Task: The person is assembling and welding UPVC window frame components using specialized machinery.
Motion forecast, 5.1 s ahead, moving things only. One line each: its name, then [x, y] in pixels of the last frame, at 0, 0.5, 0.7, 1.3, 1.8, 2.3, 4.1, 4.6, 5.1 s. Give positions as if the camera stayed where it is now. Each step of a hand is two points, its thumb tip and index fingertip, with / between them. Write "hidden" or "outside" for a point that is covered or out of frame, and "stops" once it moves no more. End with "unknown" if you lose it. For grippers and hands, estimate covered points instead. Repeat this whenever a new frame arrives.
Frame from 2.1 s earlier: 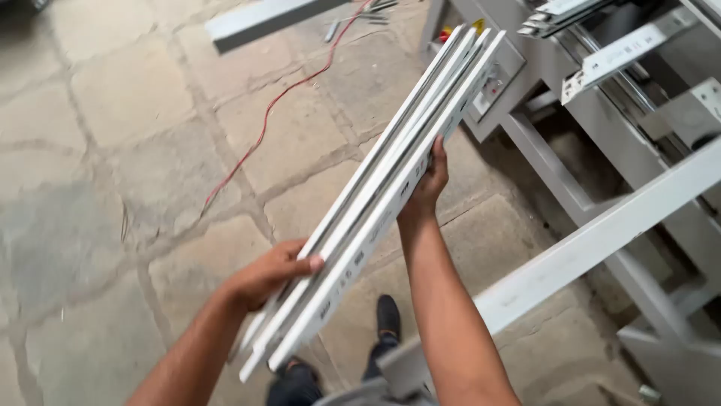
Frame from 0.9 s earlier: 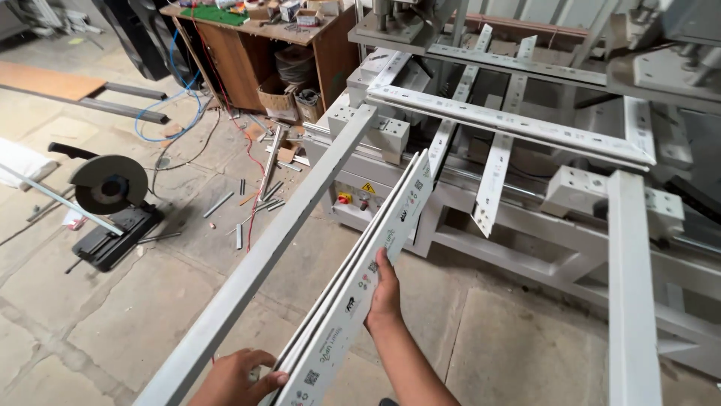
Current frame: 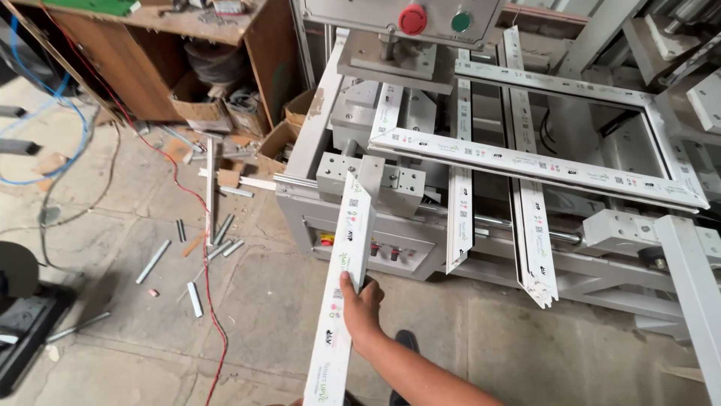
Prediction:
bundle of white UPVC profiles: [336, 310] [331, 292] [328, 288] [317, 257] stops
white rectangular UPVC window frame: [530, 130] [530, 130] [530, 130] [530, 130] [546, 120] [556, 111] hidden outside outside
left hand: [307, 404]/[301, 372] [352, 328]/[311, 302] [343, 337]/[312, 304] [404, 270]/[397, 262] [448, 139]/[448, 152] [448, 137]/[441, 144] unknown
right hand: [344, 276]/[355, 287] [355, 289]/[345, 295] [347, 303]/[344, 304] [438, 266]/[437, 264] [630, 177]/[607, 180] [629, 174]/[618, 175] unknown

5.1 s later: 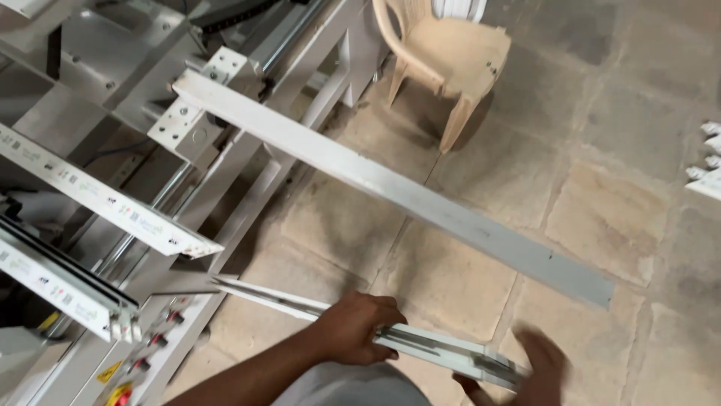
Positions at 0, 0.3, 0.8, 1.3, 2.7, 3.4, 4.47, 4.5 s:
white rectangular UPVC window frame: [389, 333] [340, 318] [355, 308] [345, 285] [255, 252] [258, 253] [271, 253] [272, 253]
bunch of cream plastic inserts: [271, 289] [258, 295] [242, 301] hidden hidden hidden hidden hidden
left hand: [393, 361]/[399, 332] [356, 333]/[364, 307] [258, 298]/[249, 280] [312, 286]/[309, 266] [289, 254]/[270, 256] [285, 248]/[271, 252] stops
right hand: outside/[465, 368] [430, 370]/[425, 334] [317, 323]/[325, 301] [326, 294]/[326, 271] [306, 315]/[291, 285] [305, 292]/[280, 249] [332, 326]/[339, 312] [339, 325]/[347, 312]

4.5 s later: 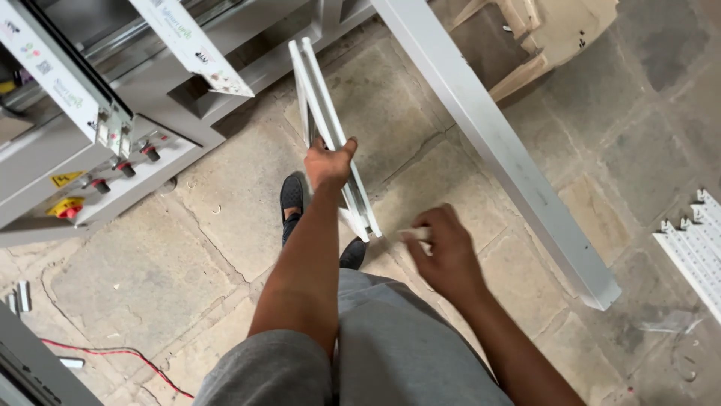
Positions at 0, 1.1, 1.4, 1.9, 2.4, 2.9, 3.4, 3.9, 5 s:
white rectangular UPVC window frame: [332, 141] [342, 151] [344, 149] [351, 154] [353, 156] [344, 152] [345, 152] [345, 162] [415, 207]
bunch of cream plastic inserts: hidden [349, 213] [360, 181] [383, 185] [406, 189] [391, 184] [379, 189] [367, 192] [461, 262]
left hand: [353, 142]/[330, 143] [364, 200]/[358, 194] [367, 184]/[359, 173] [404, 196]/[412, 180] [399, 193]/[405, 180] [389, 190]/[391, 177] [390, 185]/[385, 186] [379, 185]/[374, 190] [471, 233]/[472, 252]
right hand: [401, 236]/[413, 227] [357, 182]/[354, 178] [405, 207]/[392, 224] [388, 236]/[383, 239] [406, 228]/[400, 244] [415, 258]/[402, 285] [389, 198]/[392, 193] [375, 260]/[377, 220] [415, 302]/[407, 295]

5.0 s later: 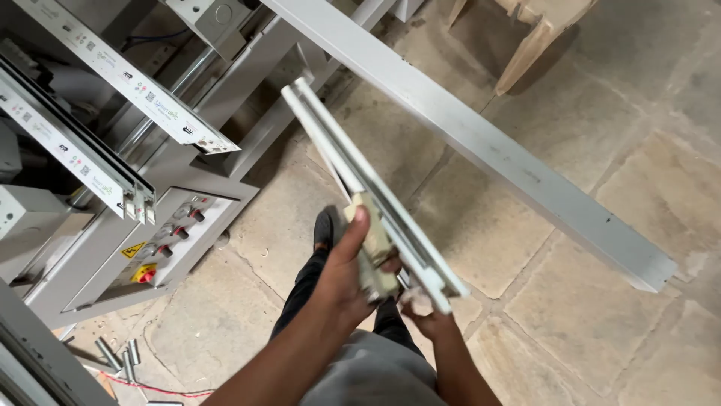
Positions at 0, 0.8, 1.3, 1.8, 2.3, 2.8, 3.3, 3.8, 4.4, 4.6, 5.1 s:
white rectangular UPVC window frame: [372, 197] [566, 362] outside [444, 247] [348, 207] [318, 197] [321, 180] [311, 168] [307, 168] [306, 165] [319, 174]
bunch of cream plastic inserts: [370, 239] [312, 228] [403, 253] [384, 196] [308, 229] [331, 241] [290, 186] [330, 146] [334, 143] [333, 140] [320, 140]
left hand: [364, 210]/[388, 228] [331, 227]/[324, 223] [426, 274]/[422, 248] [399, 208]/[395, 200] [320, 234]/[326, 227] [346, 248]/[348, 241] [304, 190]/[285, 182] [335, 152]/[324, 139] [326, 149]/[323, 133] [323, 147]/[320, 129] [327, 145]/[313, 135]
right hand: [420, 289]/[414, 284] [544, 344]/[537, 349] [474, 265]/[507, 266] [356, 256]/[369, 232] [305, 286]/[292, 258] [331, 193]/[323, 210] [337, 189]/[335, 193] [362, 224]/[342, 199] [345, 227]/[332, 202] [347, 226]/[340, 213] [380, 230]/[386, 213]

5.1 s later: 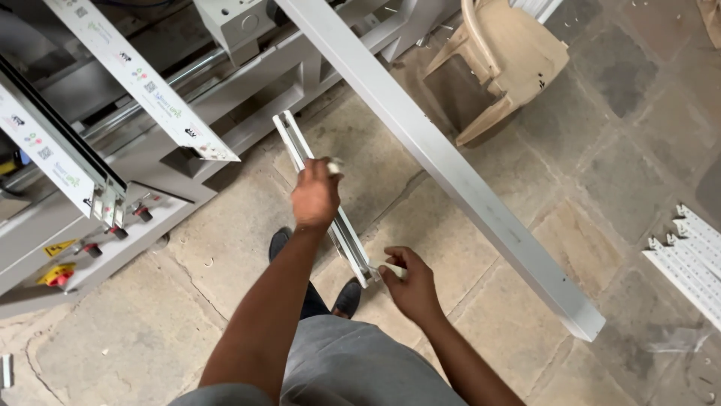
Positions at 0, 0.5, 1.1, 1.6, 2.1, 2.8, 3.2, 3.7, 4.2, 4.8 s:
bunch of cream plastic inserts: [333, 169] [339, 221] [365, 217] [369, 224] [370, 218] [365, 214] [359, 215] [349, 210] [353, 203] [391, 149]
cream plastic insert block: [393, 271] [440, 187] [460, 173] stops
cream plastic insert block: hidden hidden hidden hidden [377, 293] [495, 209] [500, 216] stops
left hand: [340, 175]/[327, 162] [352, 219]/[346, 218] [378, 224]/[366, 217] [381, 229]/[363, 216] [384, 226]/[367, 216] [379, 220]/[366, 209] [371, 216]/[367, 210] [362, 217]/[359, 204] [354, 199]/[365, 202] [335, 195]/[365, 201]
right hand: [381, 268]/[387, 252] [440, 191]/[446, 182] [384, 262]/[373, 281] [371, 269]/[368, 277] [390, 286]/[378, 312] [497, 219]/[509, 204] [356, 270]/[386, 205] [345, 251]/[361, 190] [342, 233]/[355, 191] [387, 165]/[399, 127]

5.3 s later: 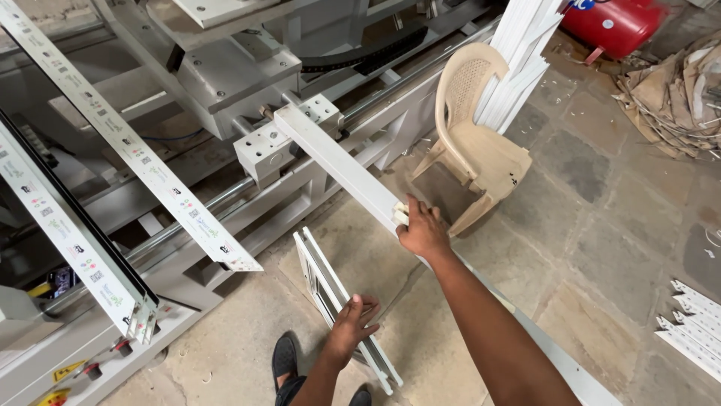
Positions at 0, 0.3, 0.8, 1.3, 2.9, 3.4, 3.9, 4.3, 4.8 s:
white rectangular UPVC window frame: [344, 310] [341, 310] [342, 304] [339, 309] [392, 391] [391, 379] [391, 364] [357, 337] [334, 349]
left hand: [353, 296]/[371, 300] [353, 297]/[369, 302] [337, 295]/[363, 306] [330, 309]/[335, 312] [366, 383]/[371, 393] [306, 339]/[329, 360] [386, 354]/[405, 354] [357, 361]/[388, 372] [327, 328]/[313, 328]
right hand: [402, 229]/[410, 194] [399, 232]/[411, 195] [402, 327]/[396, 324] [363, 379]/[374, 340] outside unknown

